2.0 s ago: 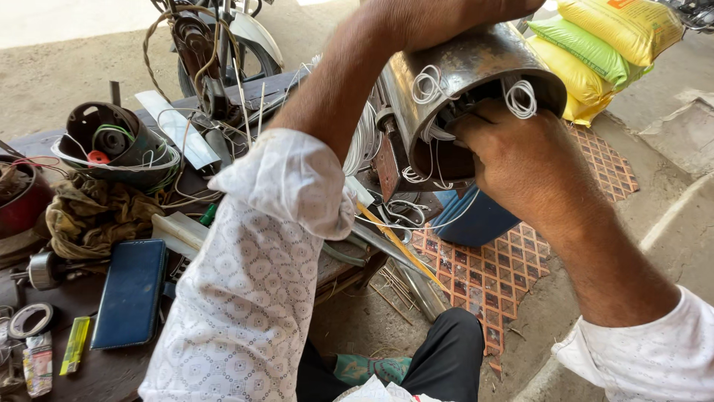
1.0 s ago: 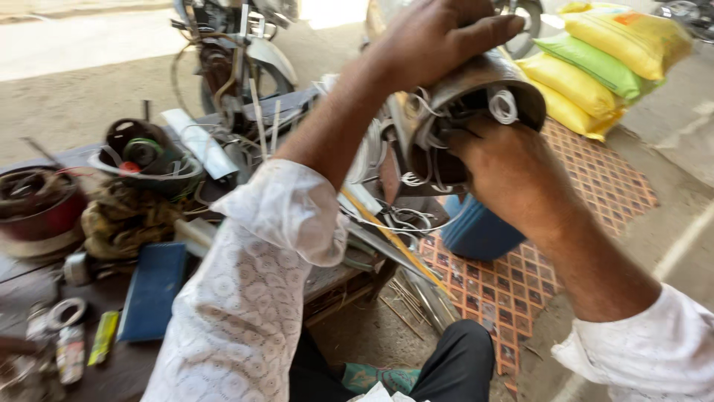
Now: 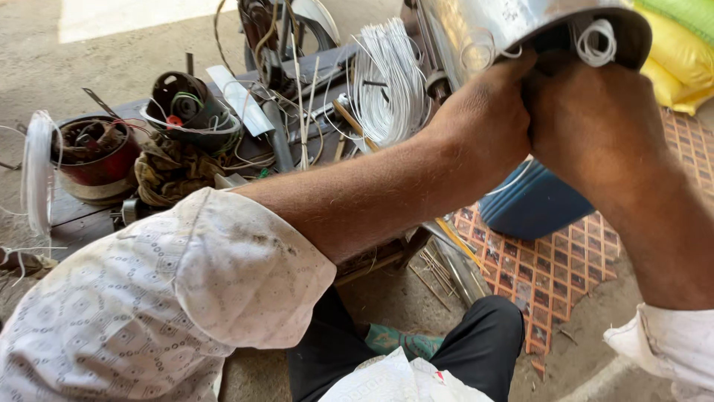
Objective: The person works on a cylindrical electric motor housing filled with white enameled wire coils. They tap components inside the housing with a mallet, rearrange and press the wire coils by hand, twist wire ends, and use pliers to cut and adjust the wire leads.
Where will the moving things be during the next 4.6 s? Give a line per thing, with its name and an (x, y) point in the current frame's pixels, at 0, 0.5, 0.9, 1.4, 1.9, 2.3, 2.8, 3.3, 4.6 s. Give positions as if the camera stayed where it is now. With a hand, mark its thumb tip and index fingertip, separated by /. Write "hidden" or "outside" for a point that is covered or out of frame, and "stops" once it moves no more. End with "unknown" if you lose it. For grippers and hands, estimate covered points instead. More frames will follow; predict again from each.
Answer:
cylindrical steel motor housing with windings: (530, 28) (506, 66) (523, 54) (527, 56) (513, 19) (509, 3) (522, 21) (523, 13) (526, 67)
left hand: (473, 161)/(470, 144) (481, 170)/(482, 150) (474, 163)/(475, 137) (459, 167)/(456, 146) (440, 196)/(430, 172) (469, 143)/(483, 99) (495, 123)/(484, 94) (506, 157)/(512, 122) (429, 187)/(423, 175)
right hand: (541, 108)/(541, 100) (548, 114)/(545, 99) (529, 107)/(526, 95) (520, 103)/(514, 94) (543, 129)/(533, 114) (512, 137)/(505, 114) (512, 121)/(515, 120) (536, 152)/(540, 130) (543, 397)/(528, 380)

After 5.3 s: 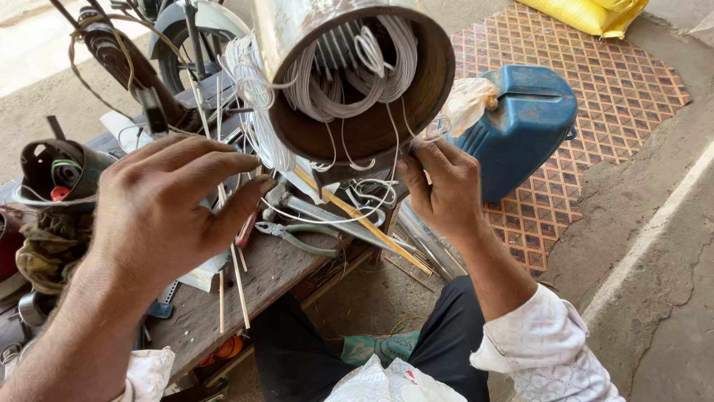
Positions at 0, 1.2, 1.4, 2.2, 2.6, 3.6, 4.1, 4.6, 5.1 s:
cylindrical steel motor housing with windings: (351, 67) outside outside (328, 17) (321, 10) outside outside stops
left hand: (262, 179)/(248, 169) (241, 81)/(226, 52) (240, 77)/(236, 60) (405, 160)/(410, 125) (369, 140)/(358, 136) (303, 103)/(311, 83) (322, 109)/(306, 58) (323, 137)/(306, 75) (322, 130)/(304, 85)
right hand: (400, 152)/(405, 149) (507, 229)/(504, 227) (496, 253)/(495, 253) (470, 174)/(477, 159) (395, 126)/(399, 106) (354, 72)/(345, 50) (361, 77)/(333, 14) (369, 48)/(351, 17) (355, 36)/(348, 21)

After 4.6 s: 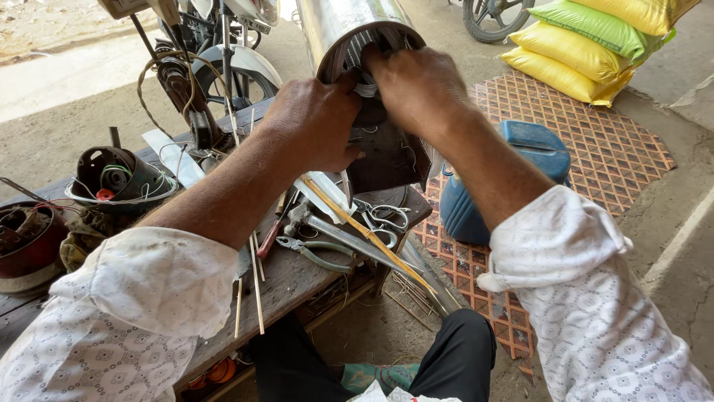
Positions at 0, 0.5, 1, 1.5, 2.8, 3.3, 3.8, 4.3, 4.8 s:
cylindrical steel motor housing with windings: (359, 39) (361, 40) (370, 44) (369, 55) (359, 56) (358, 56) (354, 32) (360, 40) (357, 30)
left hand: (351, 161)/(341, 109) (350, 156)/(338, 117) (368, 160)/(343, 122) (373, 156)/(343, 122) (368, 158)/(339, 125) (369, 162)/(335, 132) (376, 159)/(342, 134) (372, 165)/(352, 142) (374, 165)/(348, 152)
right hand: (395, 92)/(382, 67) (384, 82)/(379, 70) (387, 81)/(380, 70) (376, 83)/(375, 62) (383, 73)/(371, 58) (385, 77)/(383, 78) (384, 100)/(369, 74) (409, 139)/(401, 122) (405, 135)/(398, 121)

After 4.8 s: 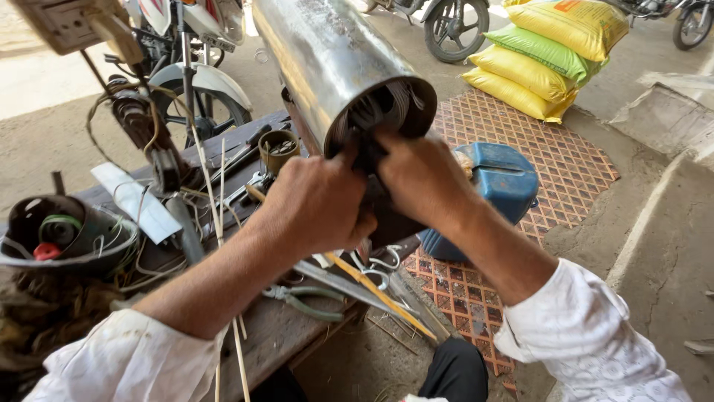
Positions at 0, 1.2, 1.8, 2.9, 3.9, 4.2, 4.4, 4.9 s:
cylindrical steel motor housing with windings: (348, 78) (390, 117) (331, 195) stops
green-handled pliers: (303, 299) (303, 299) (303, 299) (303, 299) (303, 299) (292, 300) (295, 301) (290, 359)
small bamboo wedge: hidden hidden hidden hidden hidden (256, 215) (253, 232) (289, 289)
left hand: (366, 213)/(337, 198) (292, 189)/(263, 165) (199, 349)/(191, 348) (273, 223)/(276, 223) (275, 234)/(272, 230) (256, 221)/(252, 223) (258, 251)/(252, 237) (286, 302)/(288, 287)
right hand: (394, 176)/(386, 162) (321, 213)/(320, 180) (385, 323)/(382, 309) (389, 309)/(388, 276) (321, 331)/(322, 302) (318, 317)/(329, 300) (318, 313)/(326, 298) (348, 354)/(340, 350)

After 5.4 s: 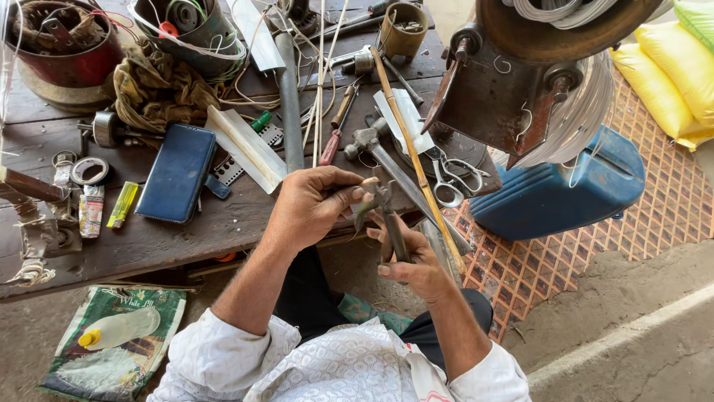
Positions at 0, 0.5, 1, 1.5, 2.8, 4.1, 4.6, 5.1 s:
cylindrical steel motor housing with windings: (563, 25) (563, 25) (563, 25) (563, 25) (563, 25) (563, 25) outside hidden
green-handled pliers: (385, 218) (387, 217) (384, 212) (394, 199) (395, 209) (493, 198) (673, 142) (623, 57)
small bamboo wedge: (369, 183) (364, 188) (363, 186) (349, 196) (334, 176) hidden (580, 62) hidden
left hand: (359, 191)/(363, 183) (362, 201)/(365, 188) (361, 196)/(364, 187) (349, 202)/(351, 197) (332, 170)/(327, 156) (383, 127)/(366, 89) outside unknown
right hand: (383, 271)/(386, 259) (376, 243)/(375, 231) (372, 227)/(381, 230) (378, 217)/(387, 227) (394, 230)/(402, 211) (510, 210)/(515, 189) (689, 193)/outside (658, 92)/(669, 68)

